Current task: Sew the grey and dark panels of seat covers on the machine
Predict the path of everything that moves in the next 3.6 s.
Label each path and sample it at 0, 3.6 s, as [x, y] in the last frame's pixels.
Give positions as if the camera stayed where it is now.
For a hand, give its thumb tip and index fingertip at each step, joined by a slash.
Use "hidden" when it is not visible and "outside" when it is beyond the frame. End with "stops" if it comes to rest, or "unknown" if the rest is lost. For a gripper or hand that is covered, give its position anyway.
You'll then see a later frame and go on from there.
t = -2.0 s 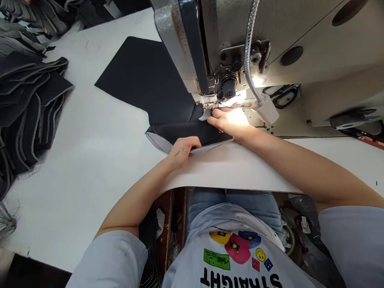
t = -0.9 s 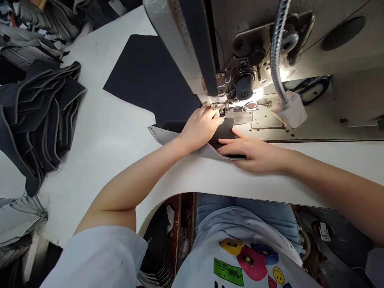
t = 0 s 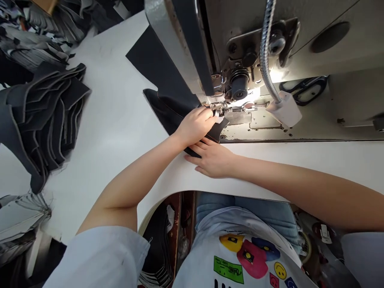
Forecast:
large dark seat cover panel: [174, 86] [183, 66]
right hand: [194, 168]/[185, 157] [185, 134]/[175, 125]

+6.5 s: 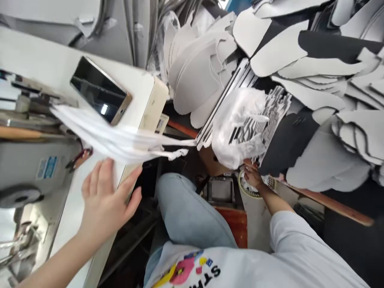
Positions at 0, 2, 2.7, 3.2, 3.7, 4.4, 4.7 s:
left hand: [136, 186]/[139, 168] outside outside outside outside outside outside

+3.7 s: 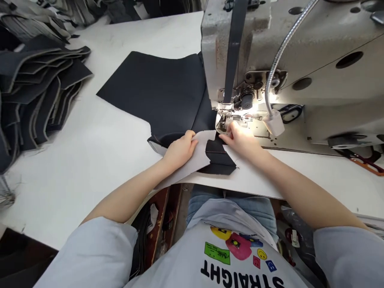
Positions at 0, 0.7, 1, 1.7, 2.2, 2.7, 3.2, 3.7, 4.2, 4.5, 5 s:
large dark seat cover panel: [168, 100] [164, 99] [163, 99] [163, 99] [160, 100] [170, 99] [173, 99] [176, 102] [179, 100] [177, 99] [174, 101]
small curved grey panel: [192, 158] [192, 166] [195, 166] [196, 170] [196, 168] [200, 163] [200, 160] [208, 160] [213, 156] stops
left hand: [194, 140]/[194, 136] [207, 144]/[210, 137] [207, 142]/[210, 135] [211, 147]/[212, 144] [209, 142]/[211, 137] [211, 133]/[216, 134] [213, 133]/[218, 134] [217, 131]/[221, 131] [218, 127]/[222, 129] stops
right hand: [220, 138]/[223, 134] [219, 131]/[218, 134] [219, 131]/[217, 131] [218, 132]/[218, 134] [219, 132]/[219, 129] [227, 152]/[222, 152] [222, 161]/[216, 159] [231, 153]/[222, 152] [234, 149]/[224, 149] stops

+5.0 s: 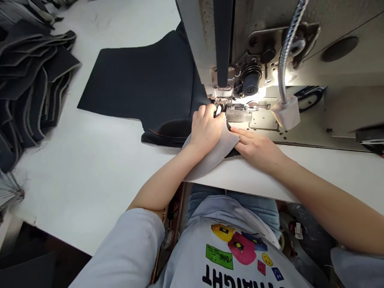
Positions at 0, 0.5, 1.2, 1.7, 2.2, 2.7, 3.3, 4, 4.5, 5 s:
large dark seat cover panel: [159, 88] [159, 87] [164, 88] [165, 89] [166, 89] [165, 86] [164, 86] [164, 87] [165, 76] [165, 72]
small curved grey panel: [215, 152] [215, 154] [209, 155] [199, 163] [199, 163] [203, 155] [199, 144] [198, 154] [192, 124] [192, 121]
left hand: [219, 118]/[221, 120] [219, 121]/[222, 122] [221, 128]/[226, 124] [235, 144]/[223, 125] [225, 137]/[226, 127] [227, 138]/[226, 120] [226, 141]/[224, 118] [219, 136]/[224, 125] [216, 132]/[224, 127] [218, 131]/[224, 134]
right hand: [236, 144]/[225, 142] [238, 146]/[226, 145] [230, 152]/[226, 157] [230, 155]/[226, 161] [228, 155]/[217, 156] [231, 154]/[221, 159] [225, 161]/[222, 165] [221, 162]/[209, 158] [212, 161]/[207, 155] [201, 168]/[200, 154]

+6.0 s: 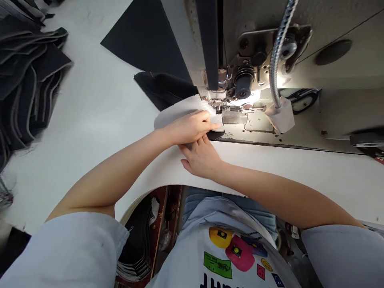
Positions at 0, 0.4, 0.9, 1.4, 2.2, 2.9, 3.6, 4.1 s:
large dark seat cover panel: [159, 56] [161, 52] [162, 46] [161, 45] [164, 32] [153, 26] [102, 132] [104, 130]
small curved grey panel: [183, 112] [181, 108] [180, 105] [179, 105] [180, 93] [194, 93] [191, 198] [187, 189]
left hand: [216, 126]/[205, 130] [215, 126]/[214, 133] [213, 120]/[218, 122] [213, 120]/[216, 124] [213, 110]/[217, 114] [191, 88]/[179, 95] [200, 174]/[191, 184] [175, 152]/[163, 147]
right hand: [182, 160]/[179, 142] [181, 154]/[178, 137] [220, 139]/[214, 133] [227, 130]/[223, 122] [228, 127]/[226, 119] [228, 142]/[222, 137] [189, 145]/[196, 154] [193, 145]/[199, 151]

